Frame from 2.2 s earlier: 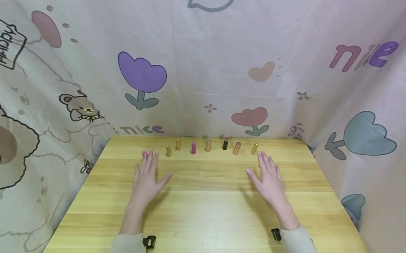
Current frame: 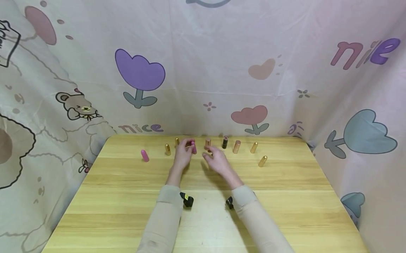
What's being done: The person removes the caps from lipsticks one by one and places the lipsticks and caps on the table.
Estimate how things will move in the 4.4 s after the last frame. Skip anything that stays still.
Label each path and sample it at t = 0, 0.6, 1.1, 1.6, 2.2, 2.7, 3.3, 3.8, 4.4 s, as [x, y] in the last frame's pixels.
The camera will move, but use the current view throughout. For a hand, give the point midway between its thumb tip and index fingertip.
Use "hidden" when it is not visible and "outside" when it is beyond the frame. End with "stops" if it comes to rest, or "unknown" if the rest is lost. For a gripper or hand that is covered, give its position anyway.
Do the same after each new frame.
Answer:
pink lipstick: [194, 150] [198, 153] [201, 155] [202, 155] [208, 155] [219, 153] [220, 158] stops
pink lipstick cap: [193, 143] [193, 147] [195, 149] [194, 150] [183, 149] [192, 153] [196, 157] stops
left hand: [189, 144] [189, 146] [191, 150] [191, 150] [178, 147] [190, 153] [193, 159] [194, 161] [196, 158]
right hand: [199, 150] [195, 155] [196, 158] [197, 158] [205, 157] [214, 156] [215, 160] stops

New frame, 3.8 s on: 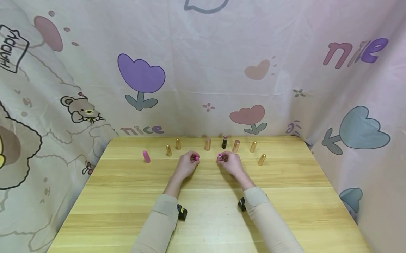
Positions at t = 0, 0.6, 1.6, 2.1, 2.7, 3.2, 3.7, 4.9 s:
rose-gold lipstick: [207, 148] [207, 148] [208, 147] [208, 147] [205, 148] [206, 145] [210, 148] [209, 157]
rose-gold lipstick cap: [207, 142] [207, 142] [208, 141] [208, 142] [203, 142] [200, 140] [202, 144] [202, 152]
left hand: [195, 161] [196, 157] [203, 140] [206, 143] [200, 142] [195, 139] [199, 144] [198, 153]
right hand: [215, 161] [215, 161] [215, 161] [215, 162] [219, 156] [215, 147] [208, 150] [204, 158]

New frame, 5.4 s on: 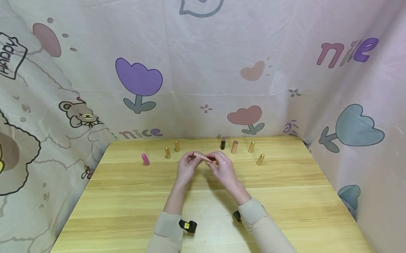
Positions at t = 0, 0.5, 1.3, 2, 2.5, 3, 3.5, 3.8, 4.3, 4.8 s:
rose-gold lipstick: [207, 159] [214, 157] [222, 163] [222, 169] stops
rose-gold lipstick cap: [199, 155] [185, 152] [191, 162] [194, 170] stops
left hand: [193, 155] [180, 153] [189, 165] [192, 173] [192, 174] [188, 172] [170, 154] [159, 147] [160, 148] [162, 149]
right hand: [204, 161] [213, 159] [218, 166] [217, 172] [217, 175] stops

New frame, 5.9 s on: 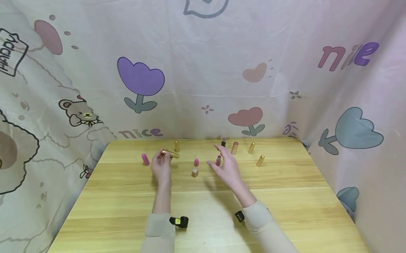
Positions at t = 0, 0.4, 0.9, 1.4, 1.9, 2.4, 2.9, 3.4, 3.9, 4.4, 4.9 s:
gold lipstick: [174, 155] [181, 157] [190, 161] [196, 164] [198, 165] [198, 164] [198, 163] [205, 160] [222, 162] [225, 173] [223, 179]
gold lipstick cap: [166, 153] [171, 155] [181, 158] [187, 158] [187, 159] [187, 160] [178, 159] [182, 162] [187, 168] [192, 174] [193, 180]
left hand: [160, 152] [165, 155] [176, 157] [182, 159] [182, 159] [182, 160] [172, 158] [178, 162] [184, 169] [189, 177] [190, 182]
right hand: [207, 154] [196, 154] [188, 161] [189, 164] [190, 164] [191, 165] [193, 165] [201, 161] [217, 164] [219, 176] [218, 182]

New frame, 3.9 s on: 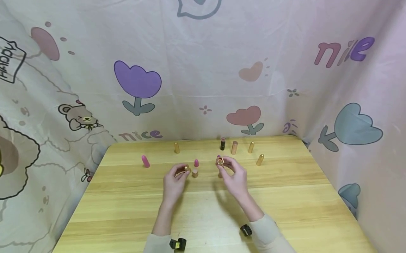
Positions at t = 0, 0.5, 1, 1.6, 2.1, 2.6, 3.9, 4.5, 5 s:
gold lipstick: [220, 162] [224, 173] [223, 178] [223, 182] stops
gold lipstick cap: [187, 169] [192, 175] [193, 180] stops
pink lipstick: [147, 164] [147, 164] [147, 164] [147, 164] [147, 164] [147, 164] [144, 160] [144, 160] [156, 161]
left hand: [183, 170] [188, 177] [190, 183] [191, 185] [189, 184] [172, 162] [138, 157] [138, 158] [143, 157]
right hand: [215, 164] [218, 176] [218, 182] [218, 186] [218, 187] [218, 186] [218, 186] [221, 176] [212, 161]

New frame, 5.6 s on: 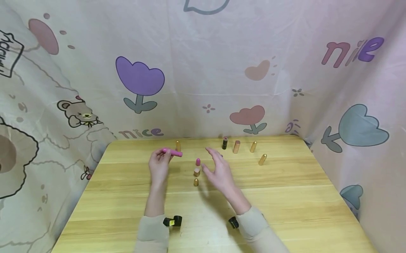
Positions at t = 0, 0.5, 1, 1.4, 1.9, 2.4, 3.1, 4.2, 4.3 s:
pink lipstick: [177, 153] [198, 157] [203, 160] [203, 161] [207, 161] [220, 165] [235, 177] [227, 191] [228, 191]
pink lipstick cap: [167, 150] [188, 152] [194, 154] [189, 153] [185, 151] [187, 160] [193, 183] [195, 191] [195, 191]
left hand: [163, 150] [185, 152] [193, 156] [185, 153] [181, 151] [184, 160] [191, 187] [192, 196] [192, 196]
right hand: [200, 157] [195, 160] [197, 162] [199, 164] [202, 164] [214, 167] [229, 182] [223, 199] [223, 199]

